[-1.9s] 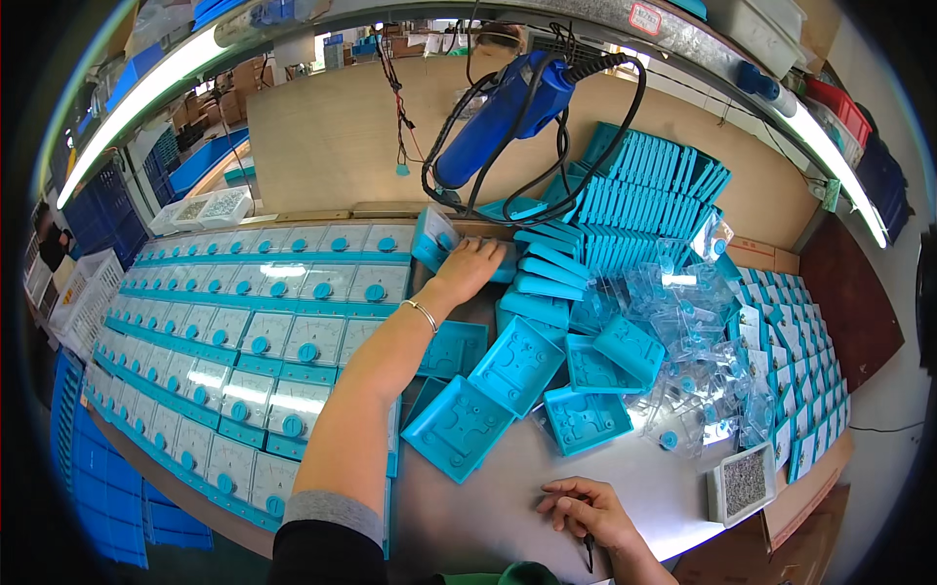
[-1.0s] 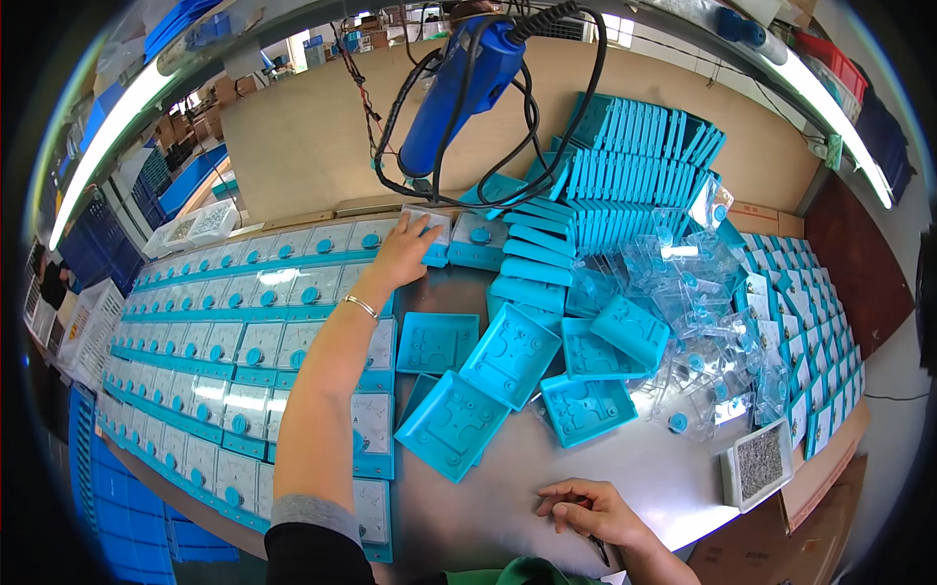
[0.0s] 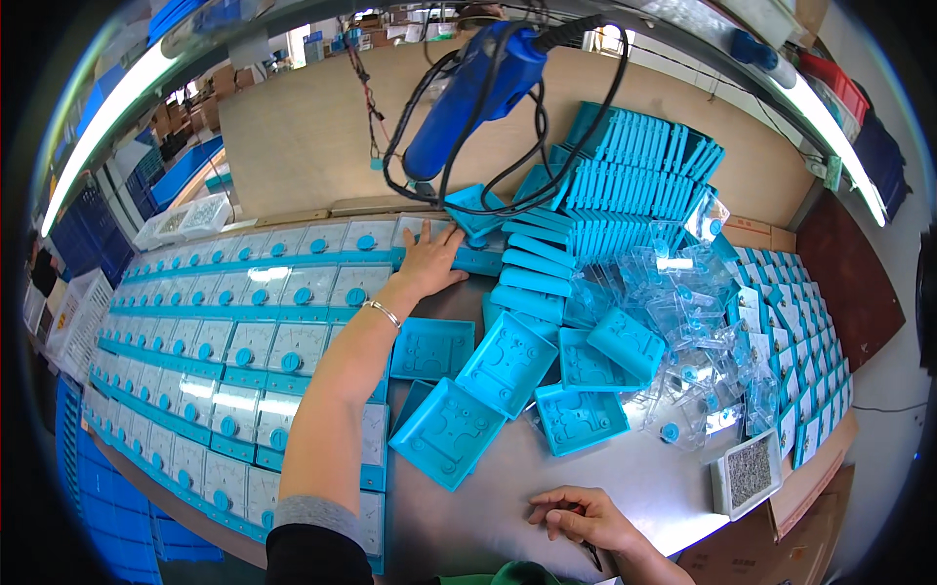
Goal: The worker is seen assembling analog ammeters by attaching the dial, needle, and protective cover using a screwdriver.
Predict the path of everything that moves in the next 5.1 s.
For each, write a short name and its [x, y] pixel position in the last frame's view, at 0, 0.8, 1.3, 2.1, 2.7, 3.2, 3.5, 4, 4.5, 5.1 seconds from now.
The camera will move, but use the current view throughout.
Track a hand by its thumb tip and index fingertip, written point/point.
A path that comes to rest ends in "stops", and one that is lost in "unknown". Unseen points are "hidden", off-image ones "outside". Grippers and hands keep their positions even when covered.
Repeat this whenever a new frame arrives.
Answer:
teal plastic back case: [477, 211] [477, 211] [477, 211] [582, 287] [632, 287] stops
small black screwdriver: [591, 553] hidden hidden hidden hidden hidden hidden hidden hidden [573, 580]
ammeter dial panel: hidden hidden hidden hidden hidden hidden [787, 317] [787, 300] [615, 484] [523, 531]
teal plastic back case: [448, 433] [448, 433] [448, 433] [448, 433] [471, 437] [450, 431] stops
left hand: [461, 279]/[461, 228] [467, 276]/[463, 231] [473, 270]/[461, 236] [540, 342]/[547, 333] [519, 449]/[543, 425] [554, 578]/[572, 569] [558, 558]/[573, 550] [561, 559]/[571, 549] [540, 500]/[607, 494] [516, 552]/[528, 527]
right hand: [548, 518]/[532, 501] [496, 268]/[505, 252] [510, 284]/[515, 268] [606, 443]/[585, 427] [792, 401]/[793, 394] [789, 379]/[788, 372] [769, 322]/[772, 328] [773, 309]/[791, 305] [688, 500]/[674, 504] [650, 514]/[639, 498]

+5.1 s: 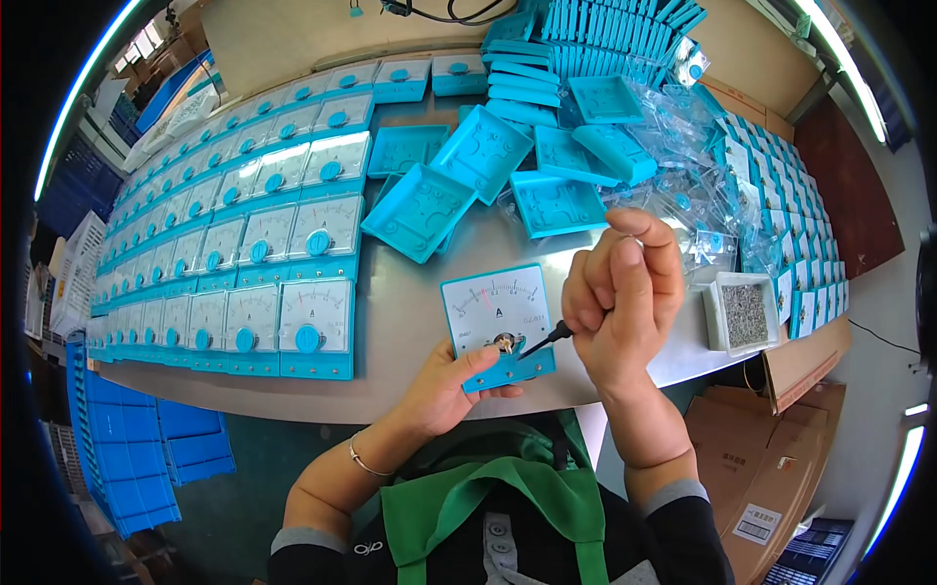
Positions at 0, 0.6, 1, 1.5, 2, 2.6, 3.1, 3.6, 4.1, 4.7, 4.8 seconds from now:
small black screwdriver: [548, 339] [569, 382] [583, 365] [622, 404] [644, 427] hidden hidden hidden hidden [619, 372] [625, 395]
ammeter dial panel: [499, 326] [528, 361] [539, 364] [514, 338] [498, 323] [490, 320] [511, 343] [541, 362] [543, 361] [536, 361] [535, 361]
clear cover with teal knob: [661, 235] [661, 235] [661, 235] [663, 235] [592, 306] [579, 312] [592, 316] [551, 341] [549, 340] [538, 349] [537, 349]
left hand: [491, 348]/[506, 327] [522, 374]/[529, 350] [536, 387]/[538, 365] [515, 362]/[517, 343] [497, 348]/[496, 321] [490, 343]/[488, 318] [456, 325]/[502, 327] [482, 339]/[533, 347] [483, 335]/[535, 347] [522, 389]/[536, 361] [521, 390]/[536, 362]
right hand: [628, 244]/[610, 214] [626, 335]/[604, 340] [625, 265]/[608, 264] [659, 269]/[661, 258] [614, 354]/[606, 358] [584, 353]/[584, 305] [598, 367]/[602, 307] [567, 386]/[562, 324] [565, 379]/[558, 324] [581, 381]/[571, 340] [596, 367]/[586, 334]

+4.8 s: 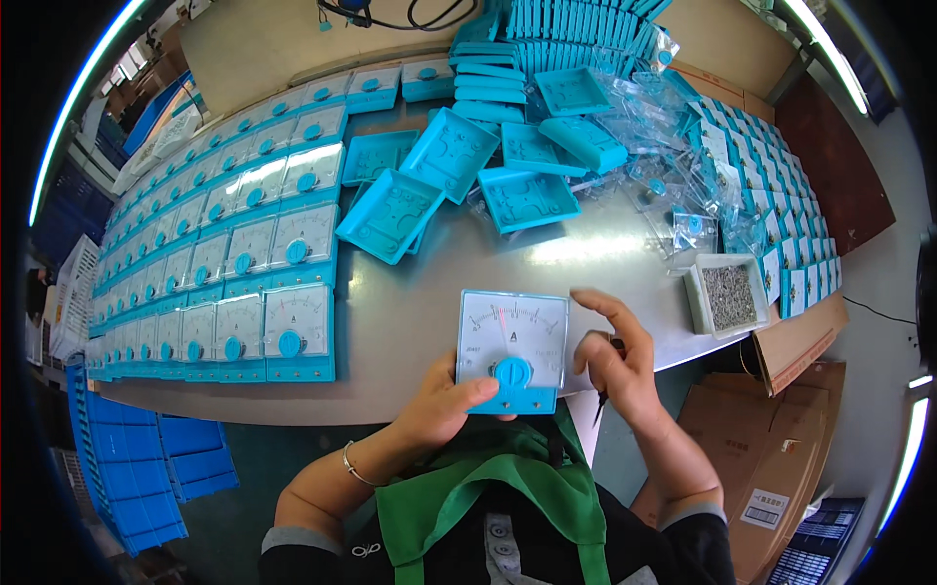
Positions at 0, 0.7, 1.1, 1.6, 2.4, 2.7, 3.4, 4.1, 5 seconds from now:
ammeter dial panel: [511, 352] [520, 362] [534, 376] [526, 378] [508, 364] [481, 315] [405, 365] [435, 358] [459, 333]
clear cover with teal knob: [512, 341] [523, 348] [537, 364] [529, 366] [509, 352] [482, 330] [374, 358] [410, 356] [440, 340]
teal plastic back case: [391, 216] [391, 216] [391, 216] [391, 216] [391, 216] [391, 216] [511, 297] [467, 355] [478, 327]
left hand: [496, 382]/[513, 354] [489, 390]/[516, 363] [507, 408]/[526, 376] [500, 411]/[521, 378] [488, 399]/[504, 362] [490, 379]/[420, 277] [396, 392]/[387, 294] [458, 406]/[416, 299] [477, 397]/[455, 294]
right hand: [575, 356]/[562, 324] [530, 377]/[519, 365] [534, 380]/[511, 375] [529, 374]/[504, 373] [564, 356]/[530, 375] [509, 367]/[530, 349] [536, 295]/[534, 281] [490, 422]/[494, 318] [481, 394]/[488, 299]

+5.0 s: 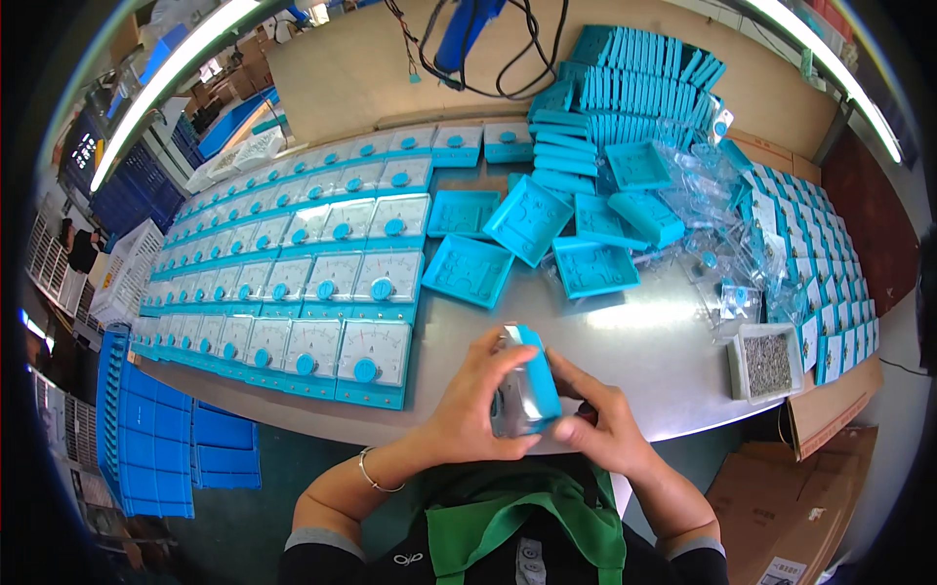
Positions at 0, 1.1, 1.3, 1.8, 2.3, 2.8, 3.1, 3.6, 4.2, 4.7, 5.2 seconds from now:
small black screwdriver: hidden hidden hidden hidden hidden hidden hidden hidden hidden [622, 431] [602, 410]
ammeter dial panel: [527, 380] [466, 197] [459, 185] [471, 175] [452, 177] stops
clear cover with teal knob: [509, 385] [464, 190] [458, 179] [471, 169] [452, 170] stops
teal plastic back case: [543, 377] [482, 213] [480, 203] [484, 195] hidden hidden hidden hidden hidden hidden hidden
teal plastic back case: [468, 271] [532, 321] [539, 317] stops
teal plastic back case: [464, 214] [513, 260] stops
ammeter dial panel: hidden hidden hidden hidden [817, 347] [811, 345] [824, 343] [757, 327] [572, 362] [532, 369] [564, 404]
left hand: [532, 439]/[527, 347] [464, 223]/[482, 184] [475, 215]/[477, 179] [475, 214]/[475, 169] [406, 209]/[399, 184] [392, 197]/[388, 176] [403, 312]/[398, 267] [386, 305]/[387, 266] [405, 386]/[392, 320] [514, 379]/[529, 362] [555, 416]/[564, 402]
right hand: [538, 434]/[553, 354] [543, 313]/[532, 292] [541, 365]/[532, 339] [545, 399]/[538, 373] [792, 373]/[797, 361] [803, 375]/[810, 360] [836, 366]/[838, 360] [800, 367]/[800, 348] [622, 390]/[625, 370] [603, 382]/[603, 344] [674, 364]/[667, 335]

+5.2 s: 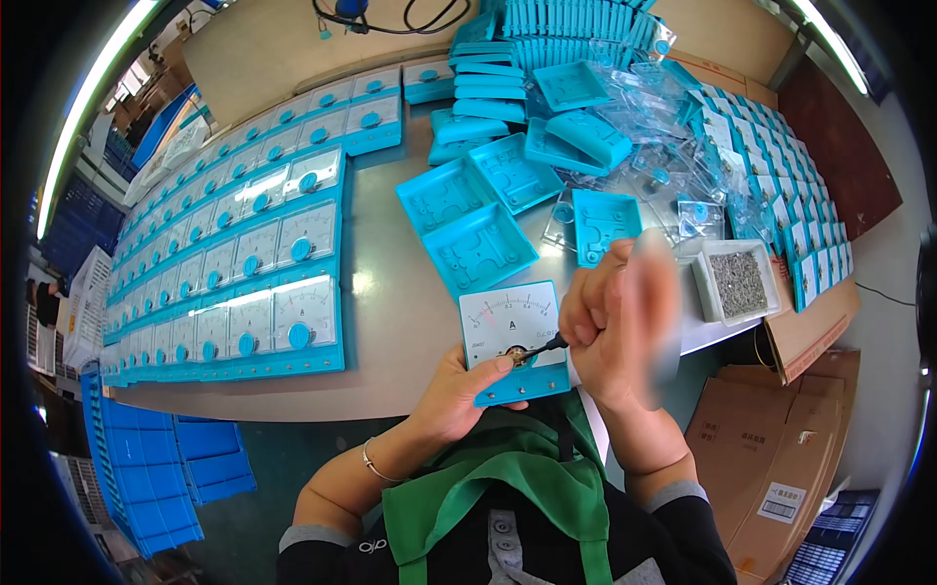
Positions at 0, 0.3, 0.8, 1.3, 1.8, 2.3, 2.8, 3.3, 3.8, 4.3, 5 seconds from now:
small black screwdriver: [548, 345] [562, 366] [602, 321] hidden hidden hidden hidden hidden hidden hidden hidden
teal plastic back case: [608, 227] [608, 227] [608, 227] [649, 223] [641, 228] stops
ammeter dial panel: [514, 344] [527, 358] [483, 335] [465, 316] [483, 315] [472, 319] [462, 327] [513, 346] [514, 346] [522, 353] [510, 350]
clear cover with teal knob: [562, 224] [562, 224] [562, 224] [574, 236] [581, 306] [572, 307] [581, 316] [513, 322] [515, 324] [523, 341] [514, 339]
left hand: [508, 358]/[517, 341] [519, 374]/[530, 361] [491, 365]/[494, 349] [467, 341]/[469, 316] [476, 343]/[477, 314] [469, 346]/[470, 320] [443, 343]/[459, 322] [452, 326]/[504, 326] [451, 327]/[507, 329] [506, 372]/[522, 340] [493, 378]/[513, 346]
right hand: [628, 282]/[615, 248] [614, 301]/[591, 301] [606, 228]/[585, 215] [594, 255]/[601, 251] [568, 290]/[561, 271] [588, 346]/[581, 297] [595, 365]/[589, 301] [533, 364]/[522, 302] [533, 365]/[523, 306] [547, 391]/[538, 326] [535, 370]/[521, 372]

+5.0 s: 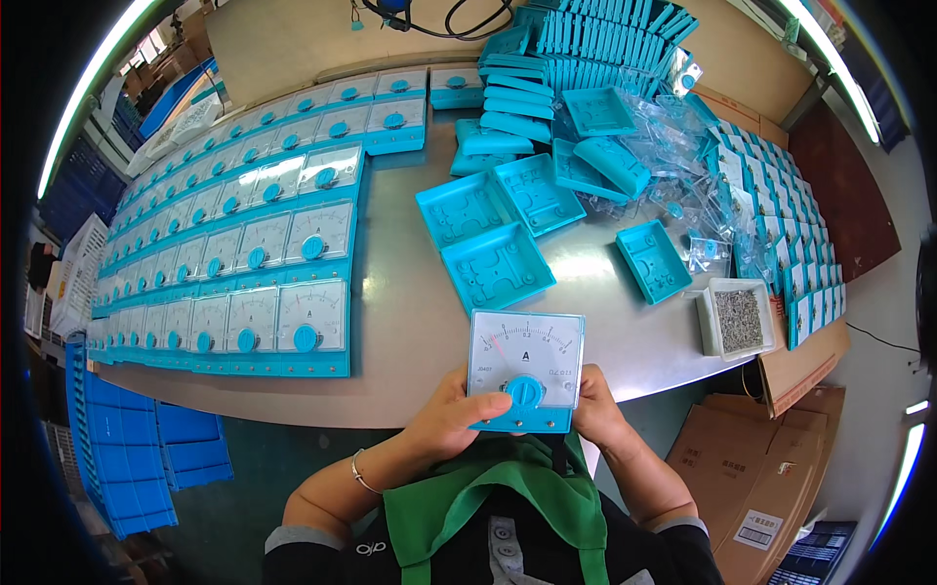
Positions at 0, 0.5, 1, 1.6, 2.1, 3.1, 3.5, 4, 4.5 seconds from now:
ammeter dial panel: [524, 371] [546, 389] [550, 388] [548, 390] [558, 393] [531, 413] [535, 409] [534, 413] [527, 414]
clear cover with teal knob: [526, 360] [548, 376] [551, 373] [550, 377] [560, 380] [536, 406] [545, 398] [617, 330] [617, 328]
left hand: [507, 398]/[525, 367] [524, 411]/[544, 384] [520, 406]/[546, 383] [523, 413]/[542, 382] [536, 413]/[551, 389] unknown
right hand: [542, 391]/[528, 392] [547, 407]/[540, 397] [548, 421]/[547, 408] [537, 426]/[541, 407] [544, 426]/[553, 411] [563, 409]/[569, 372] [551, 451]/[568, 367] [600, 381]/[612, 327] [545, 396]/[557, 389]

